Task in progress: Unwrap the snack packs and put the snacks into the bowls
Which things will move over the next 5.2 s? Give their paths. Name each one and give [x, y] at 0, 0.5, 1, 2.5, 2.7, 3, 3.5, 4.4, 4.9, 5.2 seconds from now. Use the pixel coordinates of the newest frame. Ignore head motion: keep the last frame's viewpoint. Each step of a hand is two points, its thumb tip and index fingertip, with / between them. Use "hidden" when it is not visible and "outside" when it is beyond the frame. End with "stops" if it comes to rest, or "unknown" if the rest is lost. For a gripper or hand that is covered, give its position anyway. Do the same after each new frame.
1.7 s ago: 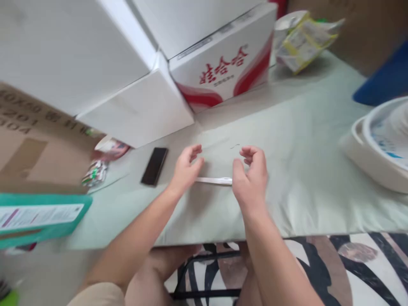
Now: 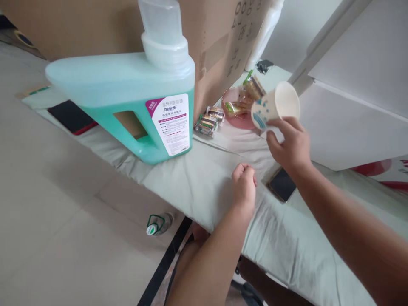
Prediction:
white paper bowl with blue print: [276, 107] [338, 192] hidden [345, 188] stops
pink plastic bowl: [245, 107] [245, 107] [246, 106] hidden hidden outside outside stops
white utility knife: [354, 245] [354, 245] [354, 245] [354, 245] [354, 245] [354, 245] [354, 245] [377, 263] [395, 278] [394, 259]
clear plastic wrap: hidden hidden hidden [258, 148] [258, 148] [258, 148] [258, 148] [330, 211] [321, 211] [330, 214]
small white and pink snack packets: hidden hidden hidden [258, 148] [258, 148] [258, 148] [258, 148] [330, 211] [321, 211] [330, 214]
left hand: [252, 171]/[252, 174] [260, 174]/[256, 179] [243, 162]/[239, 163] [248, 170]/[246, 170] [272, 173]/[272, 174] [303, 186]/[302, 186] [282, 180]/[281, 180] [355, 235]/[340, 207] [332, 227]/[315, 194] [344, 229]/[325, 197]
right hand: [270, 133]/[264, 125] [336, 202]/[332, 203] [244, 127]/[244, 126] unknown

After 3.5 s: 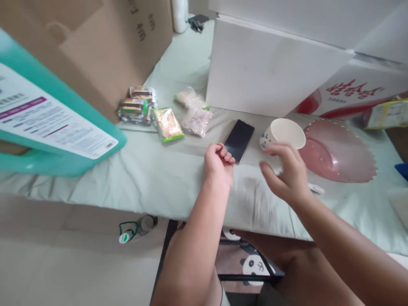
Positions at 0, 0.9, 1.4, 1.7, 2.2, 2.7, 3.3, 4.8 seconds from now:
white utility knife: [312, 187] [311, 191] [310, 193] [283, 177] [309, 183] [312, 187] stops
clear plastic wrap: [196, 122] [264, 161] [265, 163] [270, 163] [266, 180] [263, 175] [245, 174] [240, 175]
small white and pink snack packets: [196, 122] [264, 161] [266, 163] [273, 163] [268, 181] [265, 177] [255, 179] [259, 182]
left hand: [222, 147]/[219, 147] [277, 176]/[265, 155] [271, 174]/[256, 150] [278, 173]/[263, 150] [268, 183]/[255, 164] [265, 177]/[264, 177] [235, 158]/[233, 162] [223, 152]/[220, 164]
right hand: [260, 162]/[259, 151] [275, 169]/[271, 157] [309, 192]/[302, 192] [289, 186]/[275, 187] [308, 185]/[305, 176] [272, 193]/[270, 177] [272, 190]/[268, 190] [283, 188]/[280, 178]

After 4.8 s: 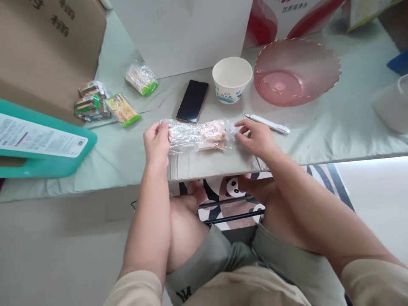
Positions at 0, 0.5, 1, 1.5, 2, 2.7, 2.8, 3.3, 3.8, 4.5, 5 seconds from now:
clear plastic wrap: [196, 136] [202, 136] [216, 139] [212, 137] [203, 151] [203, 163] [202, 162] [202, 140] [196, 137] [195, 132] [196, 144]
small white and pink snack packets: [212, 135] [210, 138] [222, 143] [223, 140] [226, 147] [224, 149] [224, 148] [232, 144] [236, 134] [267, 122] [284, 83]
left hand: [166, 118]/[168, 130] [163, 113]/[166, 129] [166, 118]/[168, 129] [198, 134]/[190, 118] [169, 114]/[171, 119] [199, 142]/[194, 145] [203, 140]/[199, 142] [202, 124]/[200, 132] [200, 115]/[197, 124] [165, 124]/[168, 126] [164, 125]/[162, 132]
right hand: [238, 134]/[236, 126] [243, 121]/[241, 122] [267, 108]/[268, 109] [224, 151]/[223, 132] [222, 172]/[219, 174] [230, 156]/[231, 140] [235, 151]/[233, 137] [226, 158]/[226, 151] [232, 143]/[244, 140] [287, 112]/[276, 109] [302, 44]/[318, 31]

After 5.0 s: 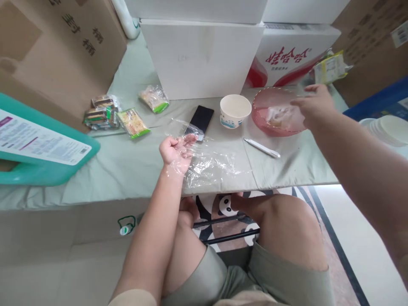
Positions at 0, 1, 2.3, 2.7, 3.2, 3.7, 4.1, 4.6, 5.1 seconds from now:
clear plastic wrap: [204, 160] [215, 160] [228, 160] [228, 159] [227, 157] [223, 155] [221, 159] [228, 167] [222, 155]
left hand: [178, 141]/[174, 147] [186, 131]/[183, 134] [191, 147]/[186, 136] [195, 147]/[190, 142] [185, 137]/[181, 136] [187, 143]/[184, 134] [189, 156]/[195, 139] [194, 138]/[188, 129] [224, 150]/[222, 146]
right hand: [289, 94]/[299, 88] [248, 140]/[250, 142] [255, 140]/[262, 142] [257, 139]/[265, 137] [255, 137]/[261, 136] [254, 142]/[258, 141] [269, 137]/[274, 133] [227, 163]/[231, 164] [232, 146]/[229, 149]

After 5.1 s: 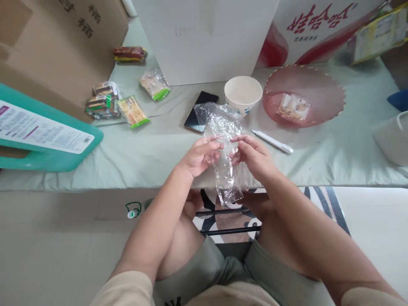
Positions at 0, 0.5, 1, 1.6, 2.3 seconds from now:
clear plastic wrap: [222, 149] [227, 155] [225, 156] [219, 153] [224, 141]
left hand: [223, 144]/[223, 139] [222, 158]/[221, 153] [210, 134]/[205, 138] [196, 122]/[191, 132] [213, 152]/[205, 131]
right hand: [234, 140]/[231, 142] [242, 136]/[241, 139] [241, 137]/[241, 141] [241, 137]/[241, 141] [241, 155]/[241, 144]

